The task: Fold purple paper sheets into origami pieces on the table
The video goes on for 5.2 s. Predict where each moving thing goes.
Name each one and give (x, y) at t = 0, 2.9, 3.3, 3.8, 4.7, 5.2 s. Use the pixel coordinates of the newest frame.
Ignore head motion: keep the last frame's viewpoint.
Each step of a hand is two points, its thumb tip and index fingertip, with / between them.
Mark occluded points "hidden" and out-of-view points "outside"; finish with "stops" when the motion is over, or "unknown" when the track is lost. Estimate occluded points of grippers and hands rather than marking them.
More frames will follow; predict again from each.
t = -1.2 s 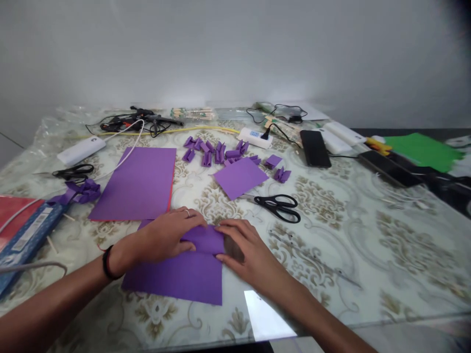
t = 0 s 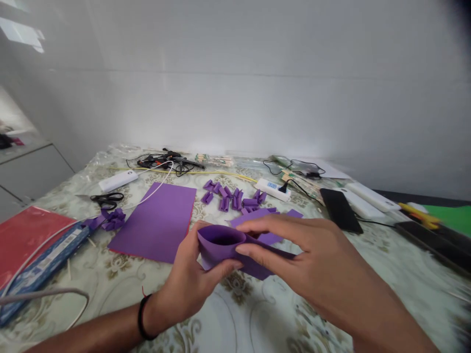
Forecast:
creased purple paper sheet: (230, 250) (226, 259) (226, 244) (214, 244) (206, 258) (210, 257)
left hand: (239, 260)/(226, 235) (219, 258)/(218, 282) (217, 251)/(203, 284) (210, 242)/(203, 271) (195, 230)/(206, 229) (195, 241)/(210, 231)
right hand: (241, 238)/(231, 239) (239, 269)/(235, 262) (230, 244)/(231, 243) (221, 225)/(224, 231) (219, 227)/(219, 242) (222, 241)/(219, 237)

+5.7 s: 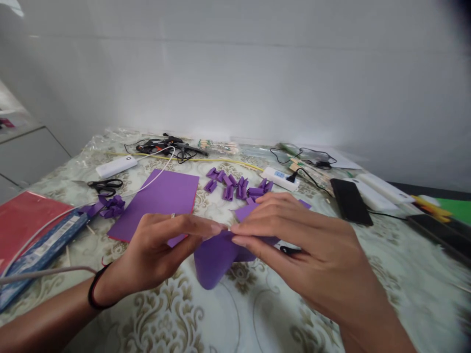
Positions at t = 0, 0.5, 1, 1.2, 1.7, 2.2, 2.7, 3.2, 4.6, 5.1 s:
creased purple paper sheet: (223, 252) (230, 252) (234, 284) (232, 285) (228, 293) (217, 277) (216, 254) (264, 323) (220, 255) (258, 230)
left hand: (207, 234)/(229, 238) (206, 238)/(231, 236) (208, 239)/(229, 220) (209, 239)/(228, 222) (208, 241)/(229, 218) (212, 240)/(221, 238) (192, 209)/(198, 214) (215, 268)/(200, 290) (206, 244)/(216, 254) (260, 201)/(293, 189)
right hand: (234, 229)/(226, 244) (241, 224)/(238, 240) (240, 231)/(239, 244) (237, 233)/(236, 243) (233, 241)/(234, 253) (232, 240)/(233, 259) (222, 222)/(222, 192) (226, 228)/(224, 212) (228, 235)/(226, 238) (273, 196)/(275, 202)

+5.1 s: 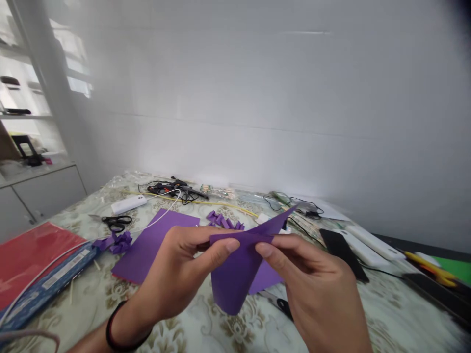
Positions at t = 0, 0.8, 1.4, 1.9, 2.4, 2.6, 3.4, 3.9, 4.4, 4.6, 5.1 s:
creased purple paper sheet: (239, 262) (240, 258) (232, 252) (215, 235) (222, 207) (225, 193) (243, 259) (243, 262) (247, 268) (248, 271) (242, 269)
left hand: (238, 241)/(253, 236) (228, 236)/(251, 227) (222, 233)/(235, 232) (189, 211)/(190, 210) unknown
right hand: (249, 240)/(252, 245) (244, 235)/(244, 237) (231, 240)/(228, 247) (218, 246)/(216, 255) (219, 282)/(211, 261) (250, 221)/(229, 233) (260, 247)/(260, 278) (262, 250)/(278, 295) (269, 250)/(302, 298) (271, 249)/(308, 298) (274, 247)/(246, 247)

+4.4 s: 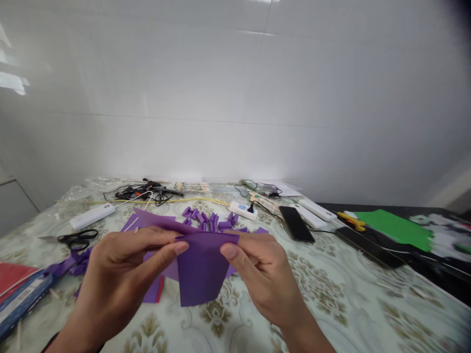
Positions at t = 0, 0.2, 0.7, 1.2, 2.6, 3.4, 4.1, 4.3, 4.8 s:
creased purple paper sheet: (199, 260) (199, 262) (196, 261) (195, 305) outside outside outside outside outside
left hand: (178, 242)/(186, 244) (181, 242)/(190, 243) (187, 239)/(189, 220) (185, 265)/(184, 271) outside/(194, 339) outside/(201, 349) outside/(201, 343) outside/(199, 348) outside
right hand: (217, 238)/(247, 273) (219, 237)/(251, 272) (222, 234)/(201, 240) (205, 245)/(235, 275) outside/(192, 343) outside outside outside (201, 350)/outside

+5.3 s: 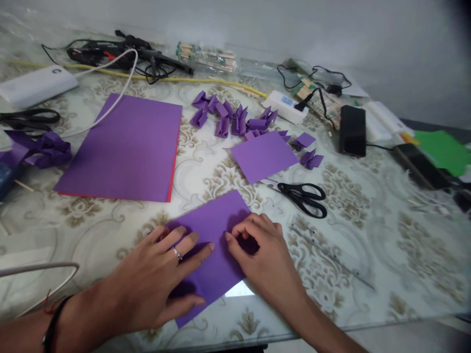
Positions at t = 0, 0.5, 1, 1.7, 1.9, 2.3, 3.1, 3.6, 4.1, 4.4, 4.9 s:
creased purple paper sheet: (212, 253) (219, 250) (210, 253) (206, 253) (207, 251) (212, 249) (192, 242) (194, 234) (193, 224) (194, 220) (192, 221)
left hand: (206, 295)/(212, 249) (205, 291)/(213, 250) (191, 277)/(206, 258) (132, 298)/(162, 287) (147, 293)/(164, 283) (183, 252)/(200, 228) (163, 200)/(177, 180) (175, 241)/(194, 233) (159, 251)/(198, 241) (174, 259)/(196, 236) (179, 257)/(196, 237)
right hand: (228, 232)/(234, 242) (256, 216)/(260, 225) (224, 235)/(224, 242) (224, 236)/(222, 243) (223, 235)/(221, 241) (246, 271)/(236, 244) (250, 273)/(239, 262) (248, 240)/(241, 249) (227, 212)/(222, 218) (228, 210)/(223, 214) (219, 245)/(207, 229)

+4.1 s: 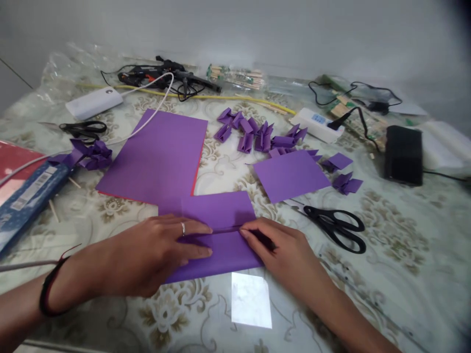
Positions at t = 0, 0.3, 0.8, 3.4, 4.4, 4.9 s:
left hand: (176, 257)/(214, 255) (189, 268)/(212, 249) (194, 267)/(211, 249) (203, 241)/(237, 235) (199, 256)/(226, 237) (166, 259)/(188, 238)
right hand: (245, 229)/(240, 234) (247, 227)/(241, 230) (234, 262)/(223, 243) (245, 260)/(229, 246) (250, 251)/(237, 232) (255, 258)/(238, 230)

